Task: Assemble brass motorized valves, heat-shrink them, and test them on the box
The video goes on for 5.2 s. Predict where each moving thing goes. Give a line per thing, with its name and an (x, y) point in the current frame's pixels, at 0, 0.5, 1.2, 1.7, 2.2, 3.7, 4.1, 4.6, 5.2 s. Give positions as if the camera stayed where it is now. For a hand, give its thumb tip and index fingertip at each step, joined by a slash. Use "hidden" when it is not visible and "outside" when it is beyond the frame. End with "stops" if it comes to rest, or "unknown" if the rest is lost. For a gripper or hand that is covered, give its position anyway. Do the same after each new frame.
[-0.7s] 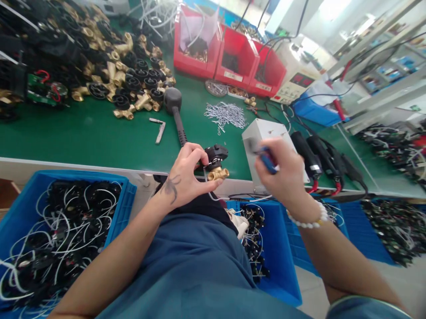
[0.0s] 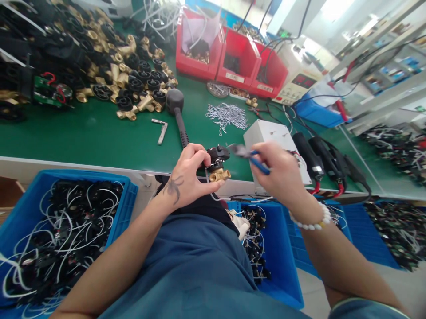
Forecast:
blue-handled pliers: (253, 159) (246, 164) (234, 170) (236, 169) (298, 151) (269, 158) (238, 167) (275, 153) (239, 167)
right hand: (257, 159)/(250, 155) (250, 165)/(242, 162) (220, 183)/(210, 157) (219, 182)/(212, 161) (267, 149)/(263, 143) (261, 156)/(253, 150) (251, 163)/(242, 157) (257, 158)/(248, 152) (250, 168)/(241, 164)

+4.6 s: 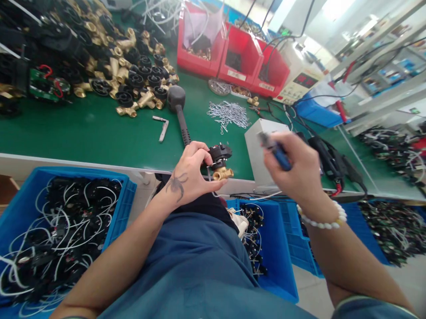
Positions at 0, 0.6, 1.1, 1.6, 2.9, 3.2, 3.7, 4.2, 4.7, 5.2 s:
brass valve with black motor housing: (220, 161) (218, 161) (219, 160) (219, 159) (219, 160) (219, 159) (219, 161) (222, 163) (247, 174) (252, 173)
blue-handled pliers: (278, 153) (241, 167) (294, 147) (239, 166) (249, 162) (260, 159) (239, 166) (240, 162) stops
left hand: (220, 180)/(209, 168) (219, 179)/(208, 169) (220, 179)/(207, 168) (219, 178)/(207, 168) (220, 177)/(207, 168) (220, 178)/(207, 168) (219, 178)/(207, 168) (227, 185)/(218, 172) (234, 186)/(245, 187) (240, 184)/(241, 171)
right hand: (259, 158)/(251, 152) (252, 168)/(243, 164) (262, 154)/(255, 149) (251, 166)/(242, 162) (255, 162)/(246, 157) (255, 161)/(246, 156) (237, 168)/(233, 162) (238, 159)/(232, 144) (256, 180)/(253, 151) (259, 177)/(255, 152)

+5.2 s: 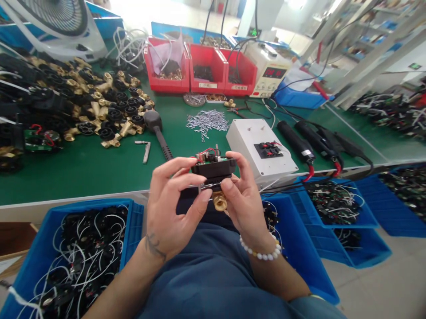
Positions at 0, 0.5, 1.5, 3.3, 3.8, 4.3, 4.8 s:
brass valve with black motor housing: (215, 175) (201, 178) (198, 184) (204, 200) (205, 201) (183, 174) (193, 179)
left hand: (205, 188)/(201, 177) (191, 161)/(201, 163) (179, 164)/(193, 164) (171, 164)/(217, 175) (173, 170)/(218, 172) unknown
right hand: (218, 178)/(222, 154) (255, 118)/(256, 116) (240, 193)/(242, 147) unknown

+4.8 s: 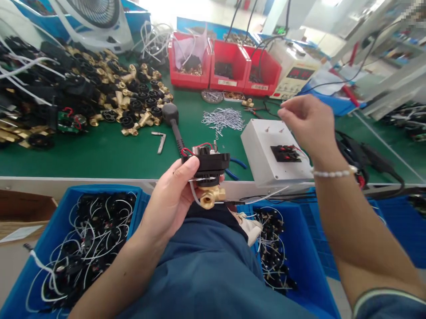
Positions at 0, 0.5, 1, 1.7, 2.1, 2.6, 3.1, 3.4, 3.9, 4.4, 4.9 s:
brass valve with black motor housing: (208, 173) (213, 177) (216, 178) (217, 179) (217, 178) (214, 173) (227, 180) (225, 183) (224, 185) (211, 175) (212, 177)
left hand: (200, 154)/(210, 157) (197, 156)/(210, 156) (201, 158)/(215, 157) (206, 158)/(217, 161) (206, 156)/(217, 161) (214, 171)/(205, 155) (233, 202)/(211, 162) (229, 206)/(210, 164) (224, 207)/(211, 164) (206, 165)/(207, 159) (191, 163)/(219, 167)
right hand: (272, 119)/(273, 116) (269, 121)/(269, 129) (273, 114)/(269, 129) (274, 113)/(268, 129) (273, 112)/(268, 129) (273, 113)/(268, 129) (272, 108)/(268, 129) (272, 107)/(268, 129) (277, 104)/(268, 129) (283, 98)/(269, 129) (279, 101)/(269, 129)

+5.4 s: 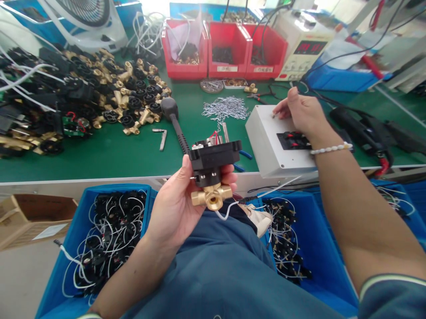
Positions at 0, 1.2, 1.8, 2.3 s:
brass valve with black motor housing: (213, 168) (209, 172) (222, 169) (224, 175)
left hand: (193, 150)/(220, 159) (180, 152)/(202, 155) (205, 174)/(199, 143) (229, 199)/(201, 142)
right hand: (284, 82)/(275, 114) (291, 77)/(275, 114) (288, 78)/(275, 113) (281, 84)/(275, 113)

